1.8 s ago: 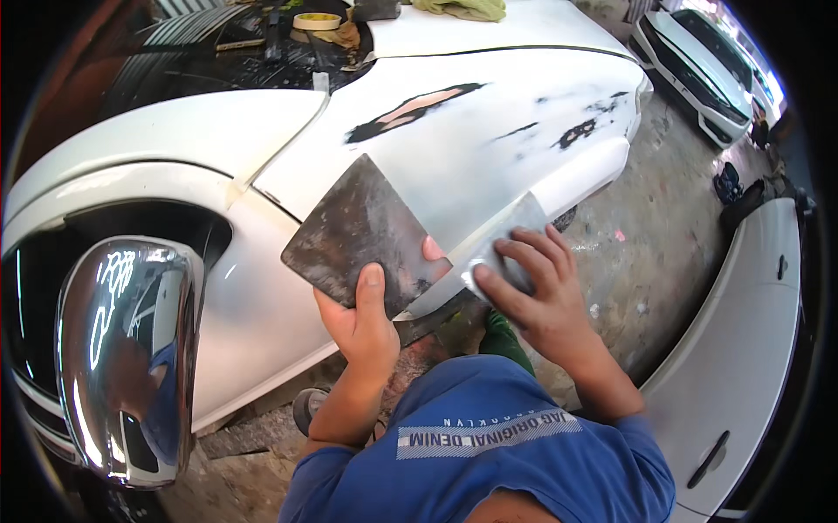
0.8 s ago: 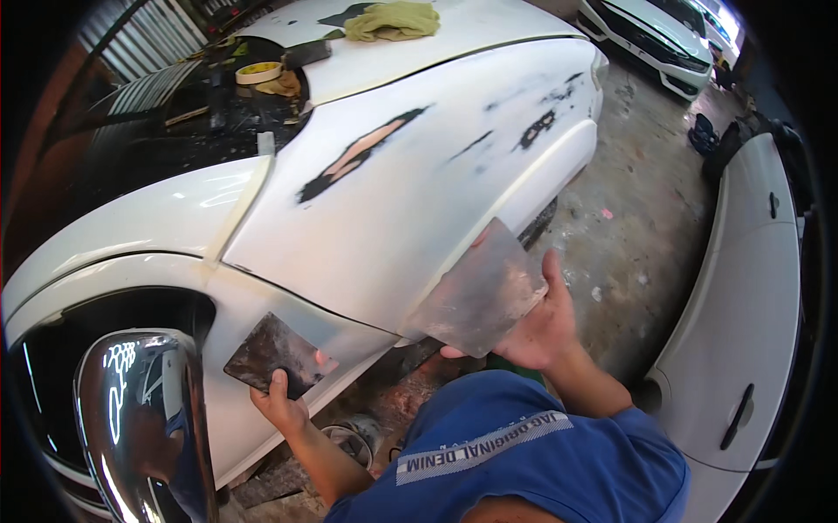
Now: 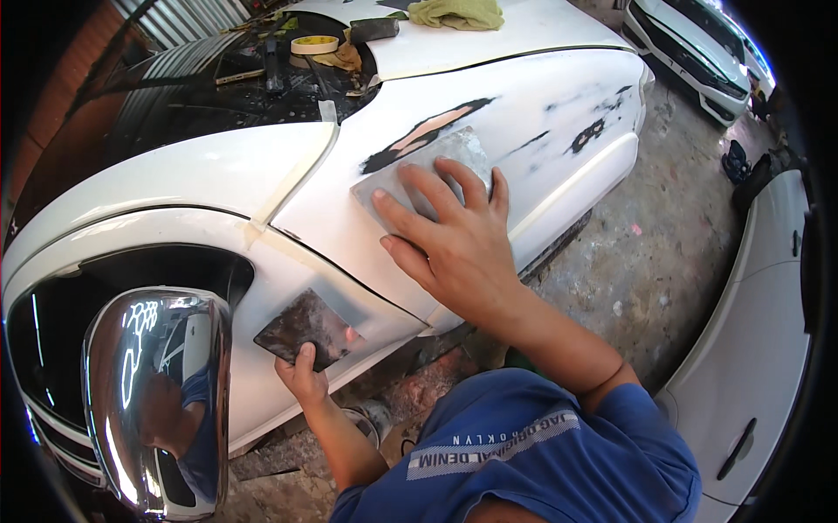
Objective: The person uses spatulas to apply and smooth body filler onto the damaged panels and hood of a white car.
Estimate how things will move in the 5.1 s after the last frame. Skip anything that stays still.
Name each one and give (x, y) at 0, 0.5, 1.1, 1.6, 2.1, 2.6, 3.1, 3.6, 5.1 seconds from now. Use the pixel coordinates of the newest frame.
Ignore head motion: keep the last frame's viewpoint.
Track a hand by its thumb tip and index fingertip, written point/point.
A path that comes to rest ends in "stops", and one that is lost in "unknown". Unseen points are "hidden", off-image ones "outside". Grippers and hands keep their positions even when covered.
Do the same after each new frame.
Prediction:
dark stained metal spatula: (308, 331) (306, 330) (305, 332) (303, 334) (303, 332) (312, 326) (368, 337) (398, 346) (400, 340)
light silver metal spatula: (423, 186) (425, 185) (482, 152) (477, 134) (481, 138) (479, 175) (371, 157) (294, 139) (296, 141)
left hand: (305, 347)/(292, 320) (305, 346)/(291, 319) (304, 347)/(291, 320) (304, 350)/(291, 321) (301, 348)/(288, 320) (310, 342)/(300, 319) (361, 353)/(363, 339) (398, 364)/(394, 351) (400, 358)/(392, 340)
right hand: (396, 243)/(386, 204) (400, 241)/(390, 201) (462, 200)/(454, 163) (456, 175)/(451, 142) (461, 180)/(457, 150) (466, 236)/(449, 194) (417, 213)/(382, 217) (369, 169)/(330, 200) (376, 168)/(335, 199)

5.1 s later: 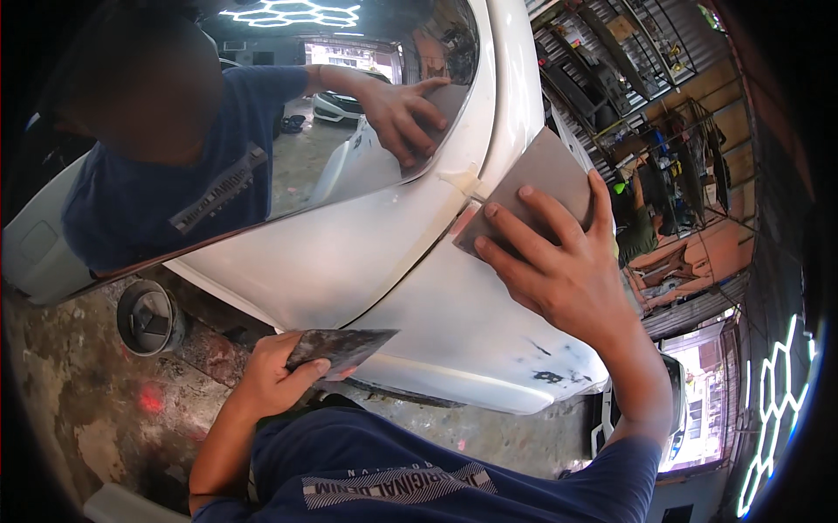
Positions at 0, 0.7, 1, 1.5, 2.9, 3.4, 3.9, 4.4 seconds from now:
dark stained metal spatula: (338, 352) (337, 350) (339, 351) (341, 359) (325, 309) stops
light silver metal spatula: (529, 195) (531, 194) (532, 198) (533, 195) (529, 371) (520, 276) (510, 267) (482, 310)
left hand: (323, 364)/(331, 343) (322, 363)/(331, 344) (323, 363)/(332, 347) (325, 374)/(329, 352) (309, 311)/(328, 292) (312, 320)/(340, 268) stops
right hand: (518, 271)/(490, 249) (523, 271)/(498, 248) (525, 274)/(499, 249) (520, 269)/(493, 245) (536, 387)/(556, 356) (532, 293)/(582, 239) (523, 286)/(568, 229) (492, 330)/(534, 270)

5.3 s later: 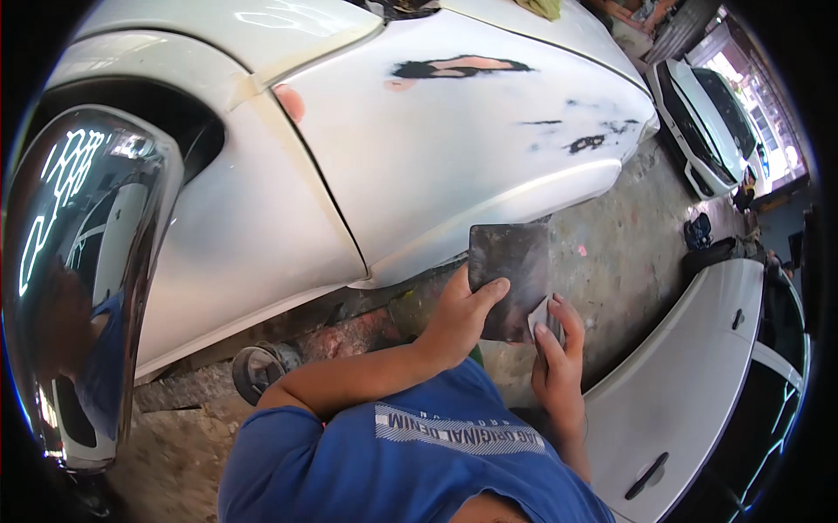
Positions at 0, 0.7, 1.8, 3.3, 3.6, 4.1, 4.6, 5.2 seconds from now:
dark stained metal spatula: (509, 278) (510, 284) (236, 351) (183, 297) (182, 296) (183, 297) (183, 296) (191, 299)
light silver metal spatula: (545, 324) (561, 313) (442, 377) (380, 258) (381, 265) (380, 259) (387, 263) (388, 320)
left hand: (502, 279)/(505, 259) (501, 311)/(503, 284) (228, 366)/(224, 342) (172, 307)/(179, 286) (171, 308)/(178, 288) (171, 307)/(178, 287) (172, 307)/(179, 288) (184, 311)/(190, 289)
right hand: (533, 343)/(535, 323) (542, 353)/(530, 332) (480, 368)/(441, 355) (365, 270)/(394, 248) (366, 282)/(393, 256) (364, 273)/(393, 250) (374, 277)/(400, 252) (379, 333)/(401, 303)

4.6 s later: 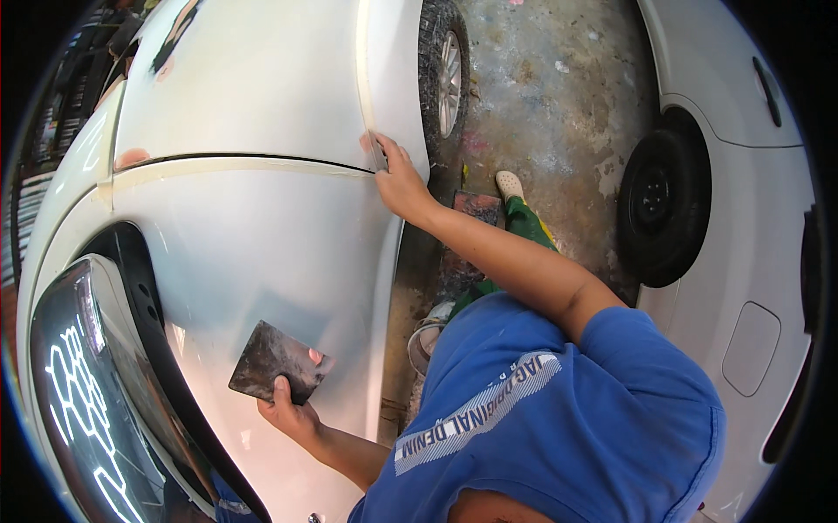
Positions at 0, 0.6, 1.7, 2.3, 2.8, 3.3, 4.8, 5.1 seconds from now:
dark stained metal spatula: (278, 363) (285, 358) (402, 206) (437, 270) (449, 323) (523, 266) (552, 191) (552, 190)
light silver metal spatula: (378, 153) (429, 181) (527, 108) (533, 111) (483, 99) (282, 85) (339, 146) (336, 148)
left hand: (277, 381)/(270, 363) (288, 372)/(279, 354) (416, 223)/(393, 212) (461, 286)/(415, 293) (471, 330)/(441, 336) (532, 265)/(522, 273) (555, 198)/(557, 197) (555, 196)/(556, 195)
right hand: (384, 173)/(375, 136) (437, 198)/(420, 158) (562, 156)/(520, 168) (557, 91)/(517, 97) (461, 25)/(423, 84) (372, 81)/(301, 107) (367, 126)/(354, 152) (366, 126)/(353, 154)

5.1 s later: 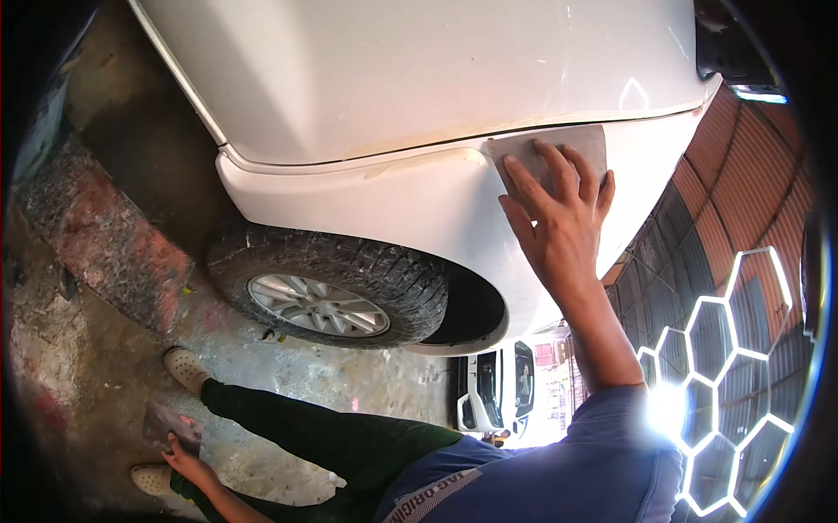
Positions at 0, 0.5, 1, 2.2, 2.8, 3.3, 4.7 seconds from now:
dark stained metal spatula: (172, 429) (173, 428) (172, 428) (173, 428) (173, 426) (188, 448) (735, 269)
light silver metal spatula: (549, 161) (549, 159) (549, 159) (557, 156) (552, 147) (600, 237) (614, 322)
left hand: (167, 435)/(163, 433) (166, 435)/(162, 431) (167, 434)/(162, 430) (168, 434)/(163, 430) (168, 433)/(162, 428) (187, 453)/(178, 447) (746, 294)/(751, 227)
right hand: (513, 203)/(511, 165) (515, 204)/(510, 165) (516, 202)/(511, 163) (530, 202)/(519, 169) (529, 196)/(514, 164) (586, 313)/(584, 266) (599, 372)/(633, 335)

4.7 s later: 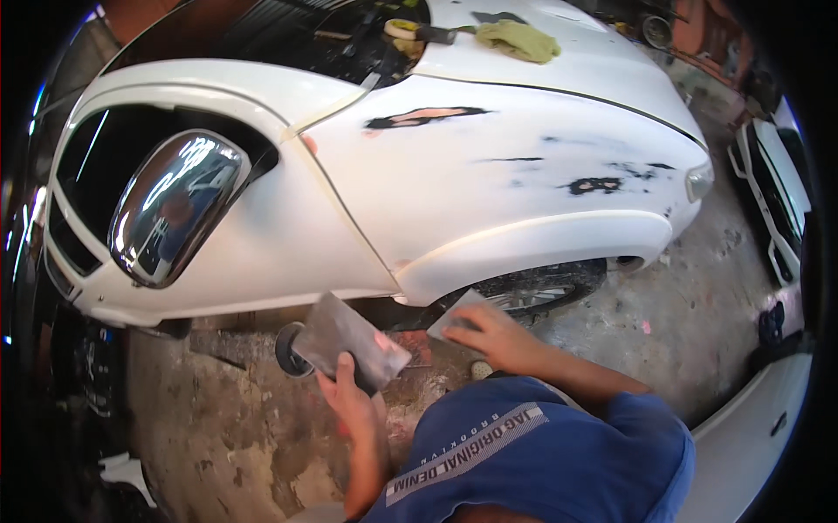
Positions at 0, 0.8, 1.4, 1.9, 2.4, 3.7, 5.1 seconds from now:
dark stained metal spatula: (348, 344) (243, 153) (249, 16) stops
light silver metal spatula: (460, 318) (471, 290) (576, 257) (565, 199) (562, 199) (564, 194) (562, 208)
left hand: (348, 355)/(330, 338) (233, 163)/(211, 152) (239, 12)/(235, 10) stops
right hand: (476, 349)/(446, 333) (478, 304)/(470, 275) (579, 284)/(582, 237) (536, 226)/(542, 200) (534, 224)/(541, 199) (535, 224)/(544, 198) (536, 238)/(538, 213)

